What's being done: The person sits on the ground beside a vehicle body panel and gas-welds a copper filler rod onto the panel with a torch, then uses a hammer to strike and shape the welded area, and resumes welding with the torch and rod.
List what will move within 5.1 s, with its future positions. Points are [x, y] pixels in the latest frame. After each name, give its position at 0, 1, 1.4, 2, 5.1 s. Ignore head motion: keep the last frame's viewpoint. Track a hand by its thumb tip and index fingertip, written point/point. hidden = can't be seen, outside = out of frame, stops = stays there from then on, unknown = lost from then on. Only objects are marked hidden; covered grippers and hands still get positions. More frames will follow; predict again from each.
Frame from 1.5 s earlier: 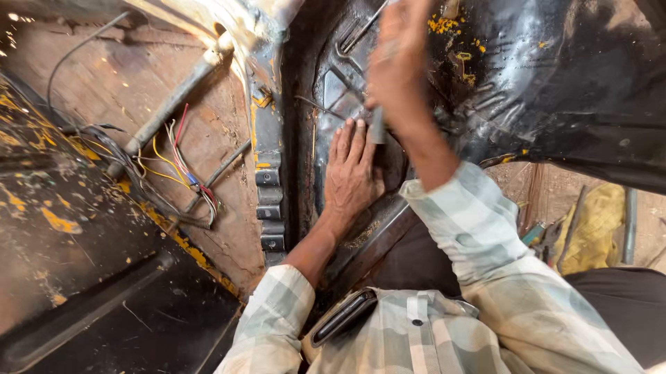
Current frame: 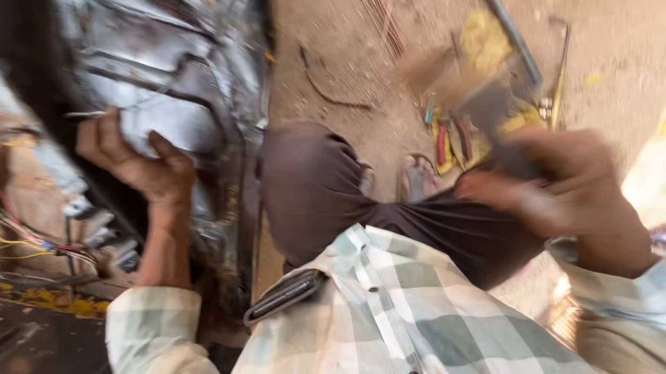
heavy sledge hammer with black handle: [481, 116] [468, 191] [466, 202] [589, 68] outside
thin steel chisel rod: hidden [458, 73] [468, 55] [224, 34] outside
left hand: [157, 129]/[124, 108] [502, 125]/[503, 119] [526, 89]/[527, 85] [322, 98]/[308, 99] outside

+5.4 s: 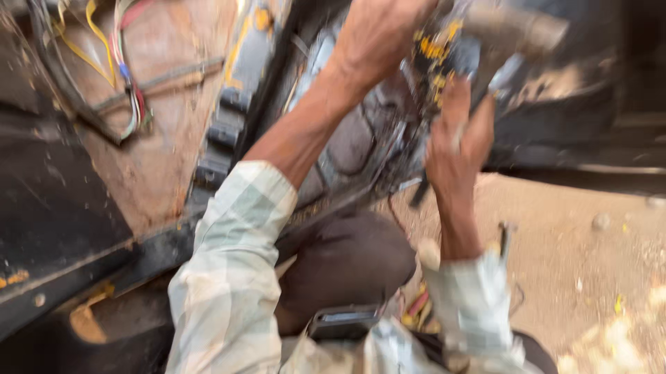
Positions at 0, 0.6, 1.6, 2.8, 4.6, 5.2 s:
heavy sledge hammer with black handle: [481, 78] [547, 179] [469, 98] [463, 85] [444, 80] [446, 139]
left hand: [426, 15]/outside [426, 36]/[443, 10] [436, 30]/[453, 10] [427, 21]/[438, 9] unknown
right hand: [452, 117]/[465, 101] [522, 200]/[495, 186] [443, 114]/[458, 114] [450, 105]/[460, 92] [428, 104]/[431, 101] [451, 154]/[421, 161]

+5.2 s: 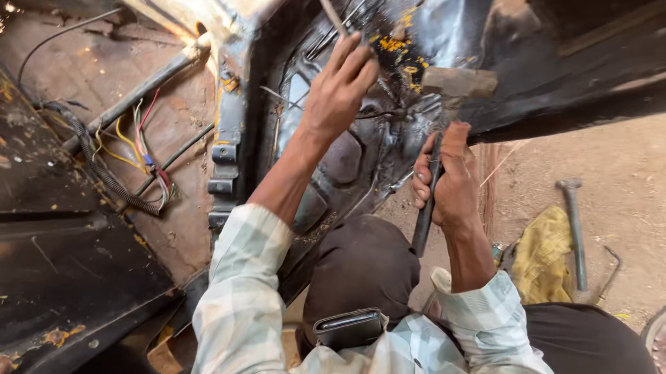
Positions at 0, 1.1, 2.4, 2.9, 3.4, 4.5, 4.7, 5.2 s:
heavy sledge hammer with black handle: [445, 119] [422, 66] [508, 96] [531, 99] [486, 50] [466, 36] [499, 66] [536, 90]
thin steel chisel rod: [339, 27] hidden outside outside outside outside outside outside
right hand: [455, 133]/[429, 149] [415, 91]/[422, 89] [497, 112]/[475, 122] [525, 120]/[496, 125] [468, 62]/[466, 72] [459, 50]/[461, 53] [476, 82]/[476, 86] [500, 108]/[496, 119]

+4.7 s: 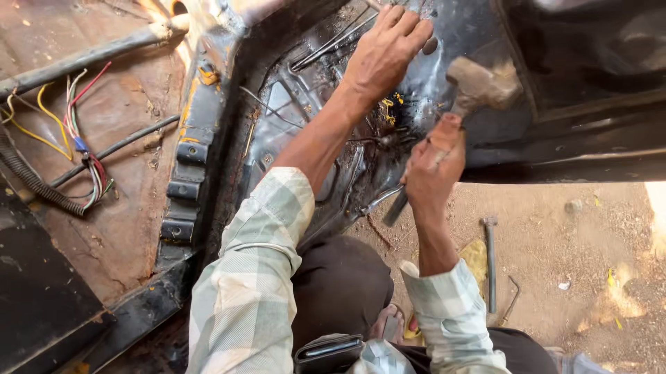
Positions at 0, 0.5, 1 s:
heavy sledge hammer with black handle: [458, 114] [488, 141] [428, 79]
thin steel chisel rod: [401, 23] [418, 28] hidden
left hand: [415, 39]/[420, 30] [405, 29]/[417, 10] [412, 26]/[423, 10]
right hand: [439, 124]/[436, 128] [460, 151]/[452, 159] [422, 91]/[422, 108]

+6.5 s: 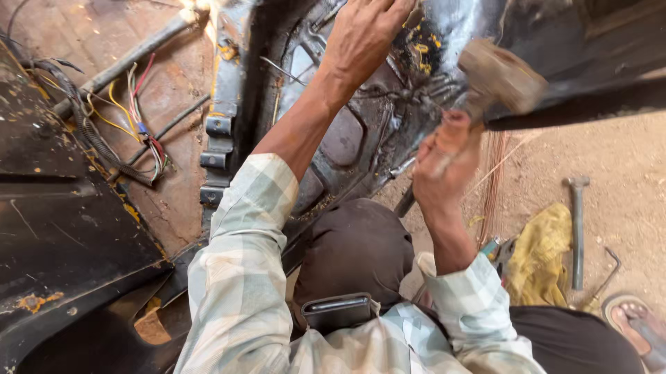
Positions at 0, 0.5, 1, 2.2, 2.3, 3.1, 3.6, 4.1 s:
heavy sledge hammer with black handle: [468, 112] [505, 126] [443, 69] [415, 80] [447, 93] [493, 108] [469, 104] [400, 71]
thin steel chisel rod: [412, 12] [405, 1] outside outside [367, 7] [371, 21] [373, 30] hidden
right hand: [451, 127]/[444, 116] [469, 139]/[467, 142] [422, 97]/[427, 65] [400, 88]/[410, 94] [424, 115]/[429, 105] [417, 94]/[420, 87] [443, 118]/[444, 111] [388, 97]/[393, 99]

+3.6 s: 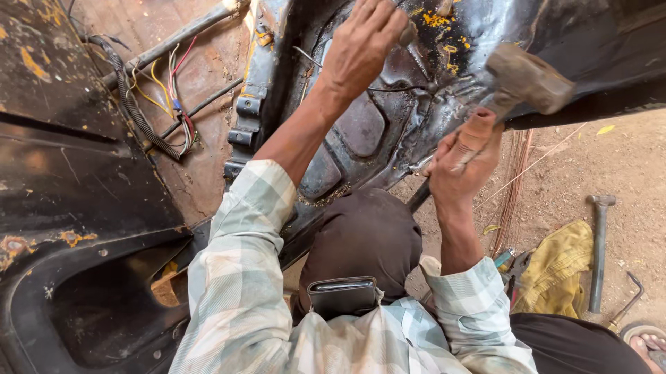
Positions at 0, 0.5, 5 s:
heavy sledge hammer with black handle: [493, 109] [427, 71] [500, 82]
thin steel chisel rod: [404, 31] hidden [452, 7]
left hand: [395, 34]/[398, 19] [381, 30]/[395, 15] [438, 5]/outside
right hand: [466, 121]/[467, 115] [413, 96]/[417, 99] [474, 85]/[472, 95]

